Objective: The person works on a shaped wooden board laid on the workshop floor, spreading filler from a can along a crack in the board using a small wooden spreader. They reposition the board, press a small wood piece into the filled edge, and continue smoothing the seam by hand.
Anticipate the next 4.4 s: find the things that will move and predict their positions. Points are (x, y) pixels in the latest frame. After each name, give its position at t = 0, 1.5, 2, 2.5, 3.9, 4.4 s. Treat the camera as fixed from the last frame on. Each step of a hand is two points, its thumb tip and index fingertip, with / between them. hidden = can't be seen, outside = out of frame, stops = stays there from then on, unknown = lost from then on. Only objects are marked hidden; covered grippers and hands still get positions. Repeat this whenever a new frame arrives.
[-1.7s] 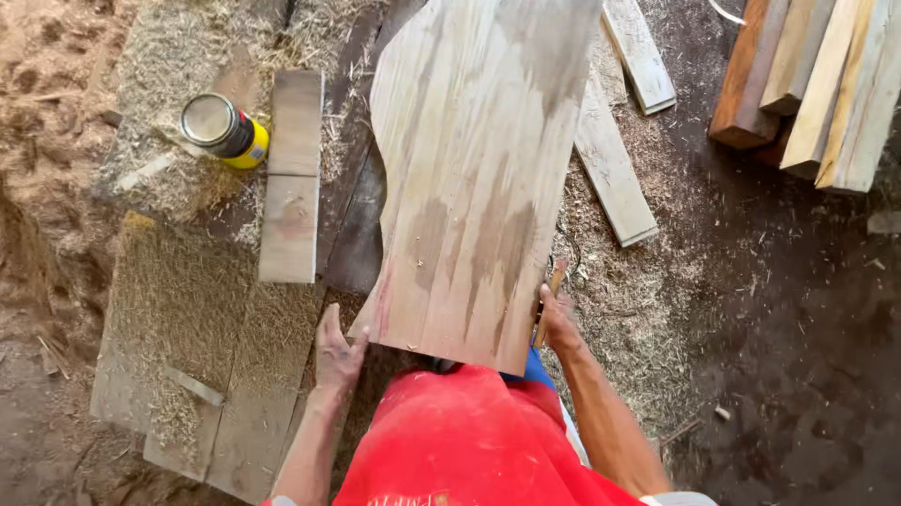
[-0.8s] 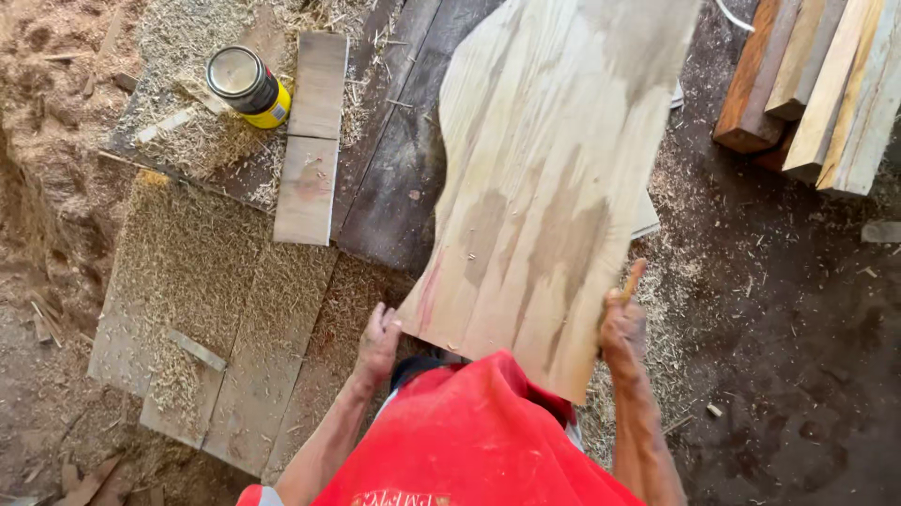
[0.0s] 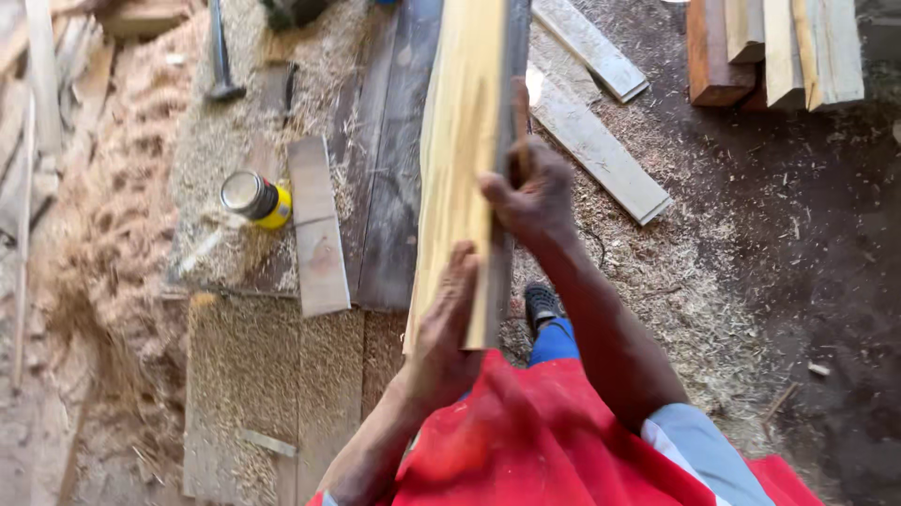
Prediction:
large pale wooden board with a curved edge: (465, 141) (456, 165) (481, 203) (457, 229) (499, 213) (497, 213)
small flat wooden spreader stick: (521, 124) (575, 167) (570, 198) (548, 209) (517, 292) (505, 306)
left hand: (488, 323)/(469, 252) (375, 291)/(299, 243) (389, 328)/(387, 309) (393, 329)/(378, 318) (505, 342)/(502, 342) (504, 341)/(483, 346)
right hand: (488, 173)/(509, 179) (554, 169)/(541, 176) (543, 195)/(536, 200) (532, 197)/(527, 199) (525, 291)/(518, 293) (513, 299)/(505, 304)

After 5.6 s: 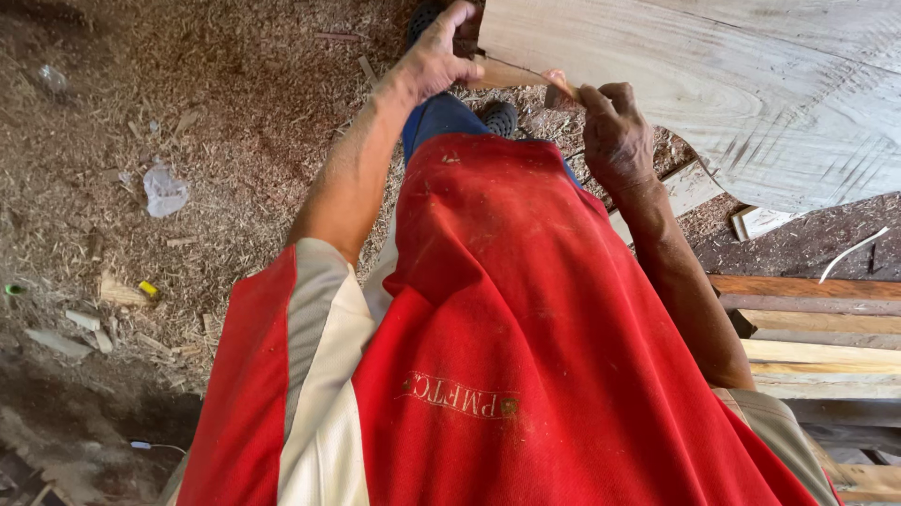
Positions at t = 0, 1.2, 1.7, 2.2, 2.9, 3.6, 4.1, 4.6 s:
large pale wooden board with a curved edge: (732, 77) (710, 87) (703, 76) (698, 81) (700, 75) (703, 66) (700, 74) (700, 66)
small flat wooden spreader stick: (579, 97) (510, 76) (525, 89) (503, 81) (491, 80) (530, 89) (498, 78) (526, 82)
left hand: (484, 72)/(488, 14) (474, 80)/(476, 29) (472, 79)/(469, 12) (467, 82)/(465, 25) (466, 82)/(470, 34) (469, 77)/(465, 16) stops
right hand: (591, 105)/(583, 93) (533, 101)/(520, 76) (545, 115)/(538, 92) (532, 104)/(518, 82) (515, 102)/(503, 77) (552, 113)/(547, 86) (517, 101)/(505, 83) (545, 104)/(534, 85)

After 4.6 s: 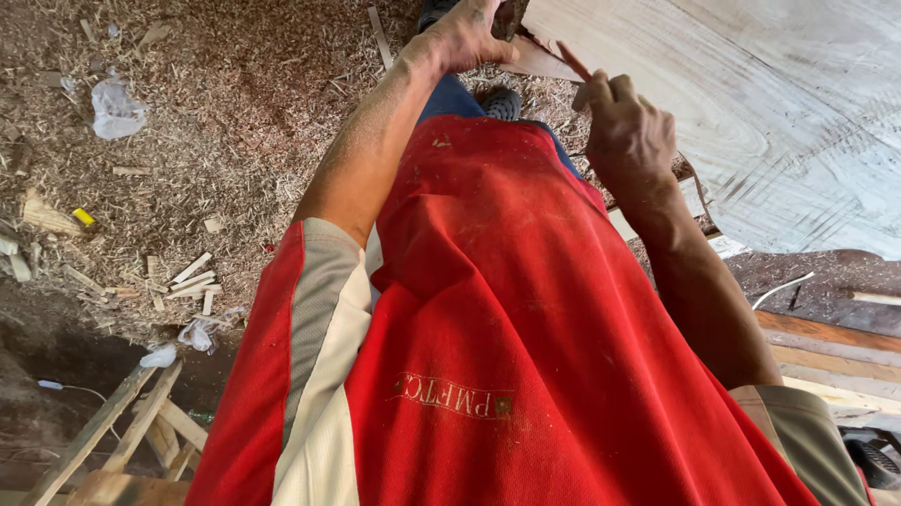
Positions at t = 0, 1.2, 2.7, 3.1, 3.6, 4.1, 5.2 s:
large pale wooden board with a curved edge: (763, 98) (761, 101) (789, 80) (800, 79) (780, 100) (779, 103) (751, 116)
small flat wooden spreader stick: (587, 76) (592, 87) (589, 39) (614, 50) (604, 71) (574, 91) (578, 99)
left hand: (522, 57)/outside (503, 69)/(521, 11) (492, 68)/(489, 46) (489, 69)/(506, 23) (490, 70)/(500, 37) (494, 67)/(497, 13) (496, 66)/(509, 7)
right hand: (602, 105)/(595, 81) (590, 92)/(602, 85) (561, 48)/(559, 39) (589, 49)/(586, 38) (577, 68)/(575, 58) (579, 103)/(567, 90) (585, 120)/(578, 107)

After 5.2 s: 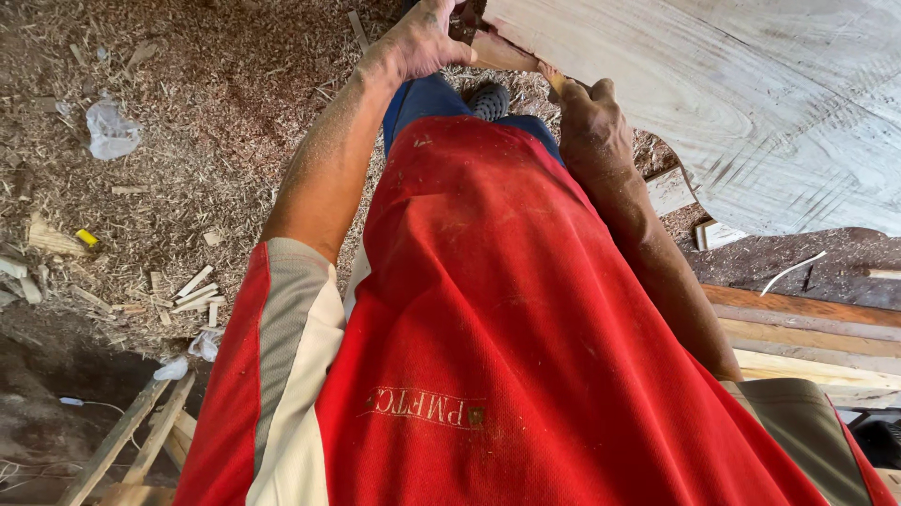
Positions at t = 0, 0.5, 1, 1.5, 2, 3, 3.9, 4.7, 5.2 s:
large pale wooden board with a curved edge: (746, 91) (752, 87) (741, 93) (761, 81) (772, 20) (555, 16) (503, 12) stops
small flat wooden spreader stick: (562, 86) (577, 90) (584, 87) (591, 106) (576, 127) (502, 86) (514, 92) (489, 83) (499, 73)
left hand: (476, 57)/outside (485, 56)/(497, 2) (479, 49)/(484, 0) (481, 41)/outside (462, 42)/(473, 16) (454, 55)/(439, 73) (458, 44)/(440, 62) (454, 50)/(440, 66) (453, 49)/(438, 67)
right hand: (570, 107)/(562, 94) (580, 104)/(575, 89) (568, 84)/(562, 75) (602, 93)/(586, 100) (590, 111)/(572, 113) (491, 100)/(506, 76) (510, 97)/(517, 65) (492, 82)/(483, 93) (503, 71)/(494, 90)

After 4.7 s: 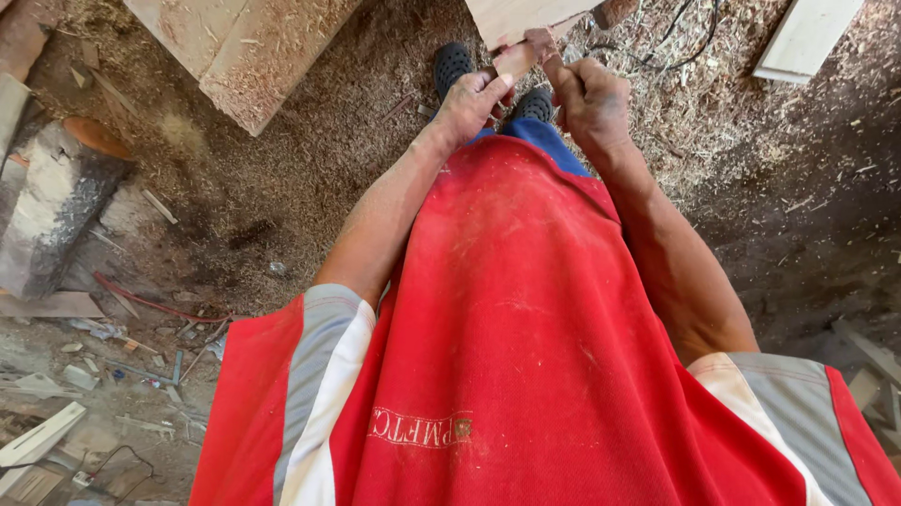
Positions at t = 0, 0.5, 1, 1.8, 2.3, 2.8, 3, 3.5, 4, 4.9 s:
large pale wooden board with a curved edge: (524, 14) (519, 19) (497, 35) (489, 26) (490, 30) (484, 46) (484, 43) (487, 53) stops
small flat wooden spreader stick: (556, 73) (557, 58) (550, 66) (538, 79) (531, 93) (526, 92) (516, 104) (512, 98) (509, 92) (512, 111)
left hand: (509, 78)/(509, 98) (507, 80)/(508, 101) (499, 75)/(500, 97) (471, 18)/(472, 41) (471, 13)/(481, 47) (467, 14)/(490, 58) (470, 14)/(493, 57) (476, 17)/(497, 61) (474, 18)/(498, 60) (474, 23)/(490, 53)
right hand: (557, 70)/(558, 84) (558, 53)/(564, 73) (585, 29)/(586, 32) (541, 96)/(542, 88) (535, 108)/(532, 105) (529, 112)/(527, 113) (524, 117)/(522, 112) (536, 103)/(530, 89) (517, 119)/(517, 109) (513, 123)/(509, 117)

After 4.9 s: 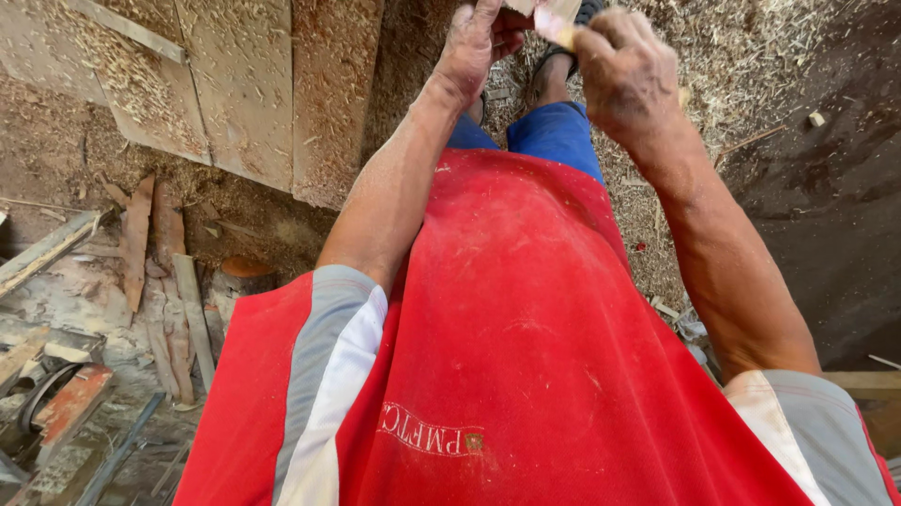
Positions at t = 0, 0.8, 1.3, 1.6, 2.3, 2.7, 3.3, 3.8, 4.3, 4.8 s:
large pale wooden board with a curved edge: (524, 4) outside outside outside outside outside outside outside outside outside
small flat wooden spreader stick: (584, 45) hidden hidden (552, 71) outside (592, 7) (624, 17) (607, 45) (603, 35) outside
left hand: outside/(528, 0) outside/(522, 1) outside/(519, 3) outside/(519, 0) outside/(512, 9) outside/(512, 16) outside/(517, 13) outside/(515, 4) outside outside/(516, 19)

